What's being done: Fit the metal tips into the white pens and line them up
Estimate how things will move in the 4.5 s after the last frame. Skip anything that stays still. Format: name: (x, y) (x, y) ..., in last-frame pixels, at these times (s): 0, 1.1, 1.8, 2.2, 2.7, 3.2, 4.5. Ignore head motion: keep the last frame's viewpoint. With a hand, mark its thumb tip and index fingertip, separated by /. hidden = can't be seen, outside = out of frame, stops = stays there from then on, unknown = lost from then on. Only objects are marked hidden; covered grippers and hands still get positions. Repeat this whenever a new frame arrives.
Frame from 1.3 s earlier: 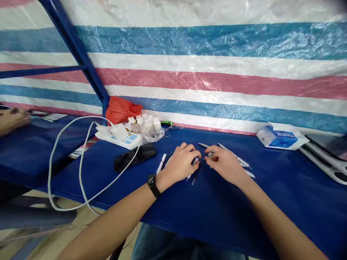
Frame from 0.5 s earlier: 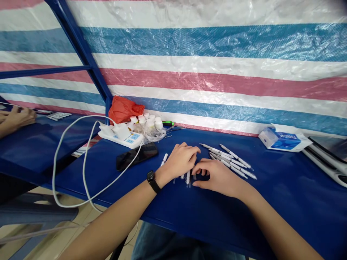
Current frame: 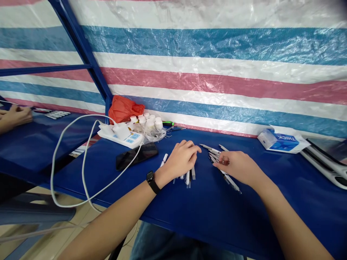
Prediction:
white pen: (230, 180) (212, 151) (209, 152) (209, 150) (208, 149) (208, 149) (206, 152)
grey pen grip with metal tip: hidden (225, 142) (221, 145) (219, 143) (218, 144) (215, 145) (219, 145)
left hand: (193, 152)/(200, 153) (208, 159)/(204, 163) (209, 155)/(201, 162) (207, 150)/(206, 156) (206, 150)/(204, 158) (206, 151)/(207, 154) (208, 153)/(208, 155)
right hand: (215, 163)/(221, 166) (216, 142)/(218, 151) (218, 144)/(215, 134) (215, 144)/(214, 140) (219, 142)/(216, 137) (220, 140)/(217, 138) (219, 143)/(220, 136)

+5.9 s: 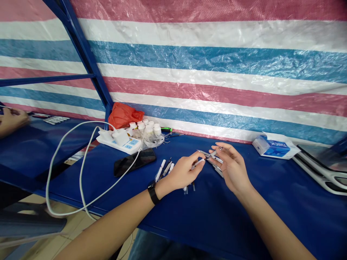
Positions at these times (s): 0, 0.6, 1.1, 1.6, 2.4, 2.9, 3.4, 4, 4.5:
white pen: (200, 162) (200, 163) (200, 164) (200, 164) (200, 164) (200, 165) (197, 158) (203, 167) (199, 175)
grey pen grip with metal tip: (215, 152) (215, 153) (218, 152) (216, 153) (219, 153) (228, 151) (209, 162) (207, 175) (207, 175)
left hand: (204, 162)/(206, 162) (205, 163)/(207, 163) (205, 163)/(207, 164) (205, 164)/(207, 164) (205, 164)/(207, 165) (205, 165)/(206, 166) (199, 159)/(198, 159) (209, 170)/(201, 167) (197, 159)/(194, 159)
right hand: (216, 148)/(216, 145) (217, 148)/(216, 146) (219, 147)/(219, 146) (217, 147)/(217, 146) (221, 145)/(221, 145) (229, 141)/(235, 144) (203, 165)/(202, 161) (215, 146)/(211, 148) (203, 164)/(198, 156)

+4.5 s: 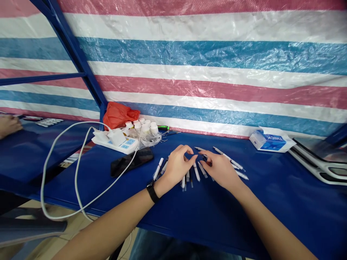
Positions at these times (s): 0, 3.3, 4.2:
white pen: hidden (214, 151) (207, 152)
right hand: (201, 160)/(195, 153) (215, 152)/(216, 152) (215, 141)/(213, 147)

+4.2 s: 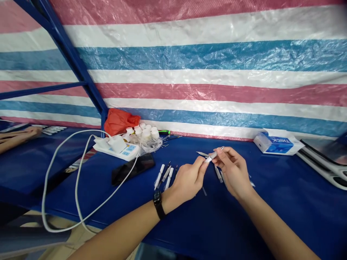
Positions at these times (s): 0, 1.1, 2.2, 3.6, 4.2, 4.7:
white pen: (209, 159) (205, 160) (197, 156) (202, 175) (201, 179) hidden
grey pen grip with metal tip: (217, 152) (215, 153) (233, 143) (208, 163) (205, 175) (202, 178)
left hand: (204, 163)/(205, 169) (204, 162)/(202, 169) (198, 158)/(201, 157) (198, 160)/(198, 163) (193, 159)/(194, 162) (196, 169)/(198, 168)
right hand: (217, 147)/(216, 153) (212, 151)/(209, 142) (233, 137)/(234, 141) (205, 164)/(203, 169) (205, 170)/(202, 168) (210, 164)/(205, 160)

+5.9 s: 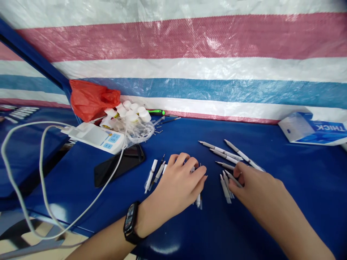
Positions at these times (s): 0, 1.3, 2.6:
white pen: (239, 172) (230, 184) (233, 180)
left hand: (203, 175)/(203, 174) (212, 188)/(210, 182) (229, 217)/(229, 198)
right hand: (232, 177)/(236, 182) (222, 170)/(222, 168) (223, 162)/(220, 160)

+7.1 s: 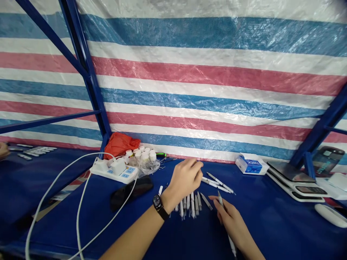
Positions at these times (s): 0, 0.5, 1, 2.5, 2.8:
white pen: (226, 220) (207, 176) (188, 164) (203, 175) (201, 173)
left hand: (196, 167)/(202, 169) (201, 182)/(202, 183) (184, 170)/(184, 173) (202, 174)/(199, 187) (203, 177)/(199, 185)
right hand: (212, 196)/(207, 198) (199, 166)/(199, 173) (219, 191)/(218, 190) (205, 171)/(201, 168) (205, 169)/(202, 165)

